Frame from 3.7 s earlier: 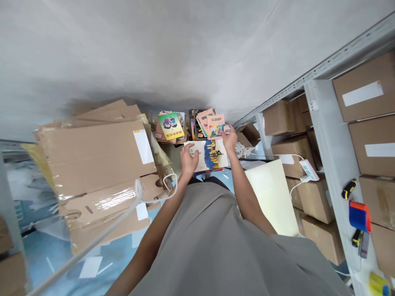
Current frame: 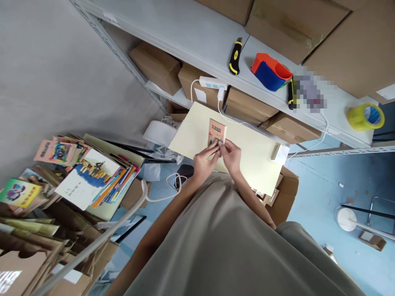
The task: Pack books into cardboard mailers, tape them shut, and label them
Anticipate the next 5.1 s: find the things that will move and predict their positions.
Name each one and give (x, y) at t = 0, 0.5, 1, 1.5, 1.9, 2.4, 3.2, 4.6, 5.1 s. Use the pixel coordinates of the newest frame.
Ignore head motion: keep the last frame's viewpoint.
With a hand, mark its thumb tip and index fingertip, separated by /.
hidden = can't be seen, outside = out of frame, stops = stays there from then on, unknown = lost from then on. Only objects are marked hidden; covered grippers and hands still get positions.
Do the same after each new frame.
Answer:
small pink picture book: (216, 134) (222, 139) (209, 140) (190, 152) (214, 144) (236, 148) (221, 210) (225, 159) (197, 124)
left hand: (221, 150)/(221, 146) (216, 149)/(217, 146) (201, 141)/(197, 139) (201, 146)/(201, 145) (202, 147)/(203, 142) (222, 141)/(221, 145) (210, 207)/(212, 195) (218, 165)/(217, 162) (188, 131)/(191, 129)
right hand: (218, 141)/(215, 140) (221, 140)/(218, 141) (218, 143)/(214, 142) (191, 165)/(187, 165) (221, 145)/(222, 146) (247, 148)/(242, 151) (232, 222)/(229, 211) (222, 165)/(221, 163) (201, 125)/(202, 129)

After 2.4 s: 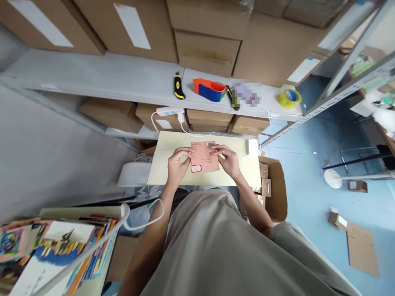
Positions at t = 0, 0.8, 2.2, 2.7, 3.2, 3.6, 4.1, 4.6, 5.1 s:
small pink picture book: (204, 156) (212, 218) (201, 170) (169, 150) (170, 141) stops
white foam wrap sheet: hidden hidden hidden hidden (174, 165) (174, 170) (174, 167) (200, 161) (217, 169)
white foam wrap roll: (134, 175) (134, 175) (134, 175) (134, 175) (134, 175) (140, 172) (134, 168) (138, 166) (141, 168)
left hand: (191, 156)/(191, 159) (200, 220)/(202, 208) (196, 178)/(194, 176) (162, 160)/(165, 157) (158, 154)/(158, 151) (153, 167)/(155, 168) (151, 165)/(154, 166) (176, 157)/(178, 159) (205, 165)/(204, 162)
right hand: (213, 153)/(210, 157) (225, 223)/(221, 215) (201, 177)/(201, 175) (172, 150)/(176, 153) (180, 148)/(183, 148) (182, 163)/(183, 163) (178, 155)/(183, 162) (217, 149)/(219, 156) (242, 157)/(243, 162)

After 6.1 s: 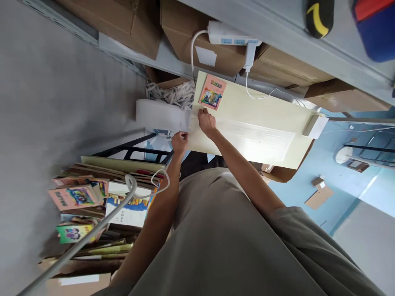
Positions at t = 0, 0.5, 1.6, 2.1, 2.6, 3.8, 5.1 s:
small pink picture book: (212, 92) (212, 92) (229, 110) (281, 141) (279, 141) (271, 139) (269, 140)
white foam wrap sheet: (242, 138) (246, 138) (265, 138) (265, 138) (265, 138) (267, 136) (267, 136)
left hand: (187, 134)/(188, 135) (199, 138)/(199, 138) (227, 117)/(223, 117) (272, 143)/(271, 145) (272, 143)/(270, 145) unknown
right hand: (201, 116)/(198, 113) (211, 115)/(210, 113) (233, 116)/(231, 111) (284, 145)/(280, 142) (286, 145)/(282, 143) (275, 141)/(272, 141) (270, 145)/(268, 143)

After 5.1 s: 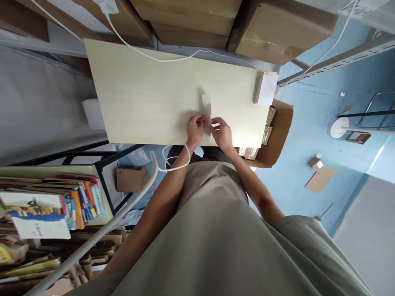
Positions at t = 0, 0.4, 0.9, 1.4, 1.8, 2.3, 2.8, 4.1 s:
small pink picture book: (207, 118) (194, 117) stops
white foam wrap sheet: (207, 113) (195, 115) (193, 118) (193, 118) (193, 118) (196, 112) (198, 113) (190, 121)
black and yellow utility knife: outside outside outside (233, 29) (205, 126) (187, 111) (184, 109) (198, 135)
left hand: (200, 118)/(202, 117) (184, 121)/(188, 118) (184, 57)/(193, 53) (180, 106)/(183, 103) (186, 123)/(187, 123) (178, 102)/(181, 102) (179, 98)/(181, 100) (184, 100)/(186, 102)
right hand: (210, 124)/(210, 122) (200, 129)/(196, 124) outside (227, 54)/(234, 35) (204, 134)/(207, 126) (187, 118)/(189, 105) (186, 119)/(186, 105) (199, 143)/(203, 127)

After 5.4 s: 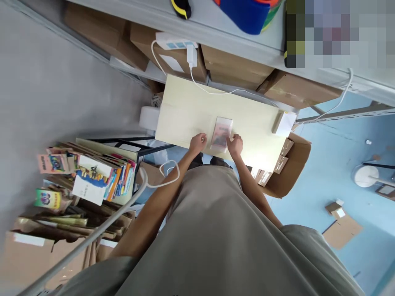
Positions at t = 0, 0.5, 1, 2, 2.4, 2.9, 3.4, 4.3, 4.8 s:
small pink picture book: (221, 135) (216, 134) (174, 104) (154, 116) (169, 121) (173, 113) (174, 95) (174, 99) (174, 99)
white foam wrap sheet: (221, 134) (218, 133) (179, 100) (157, 114) (170, 120) (174, 111) (174, 94) stops
left hand: (206, 139)/(207, 137) (210, 135)/(210, 133) (165, 102)/(179, 108) (172, 114)/(177, 108) (162, 123)/(163, 120) (170, 117)/(170, 117) (166, 108)/(170, 100) (63, 199)/(57, 194) (78, 266)/(81, 273)
right hand: (228, 137)/(231, 136) (221, 135)/(222, 136) (176, 109)/(188, 107) (170, 110)/(170, 111) (180, 124)/(183, 124) (182, 118)/(183, 119) (187, 103)/(186, 103) (49, 187)/(68, 179) (65, 246)/(70, 240)

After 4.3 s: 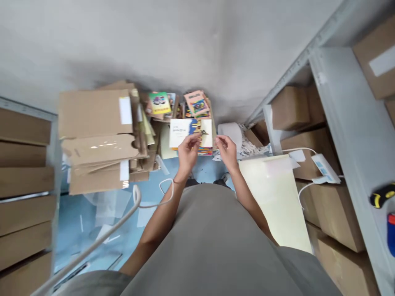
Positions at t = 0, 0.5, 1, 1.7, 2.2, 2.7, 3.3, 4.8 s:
brown cardboard mailer: (96, 125) (73, 129) (56, 129) (231, 171) (301, 236) (304, 234) (315, 250) (312, 247)
left hand: (198, 142)/(199, 135) (102, 159)/(87, 162) (98, 160)/(98, 161) (207, 158)/(207, 153) (279, 196)/(277, 189) (281, 198)/(287, 192) (296, 214)/(292, 205) (290, 220)/(288, 209)
right hand: (215, 138)/(213, 138) (128, 141)/(133, 141) (105, 124)/(120, 127) (265, 211)/(275, 209) (292, 251)/(289, 250) (289, 253)/(283, 245) (305, 260)/(293, 247) (301, 254)/(297, 244)

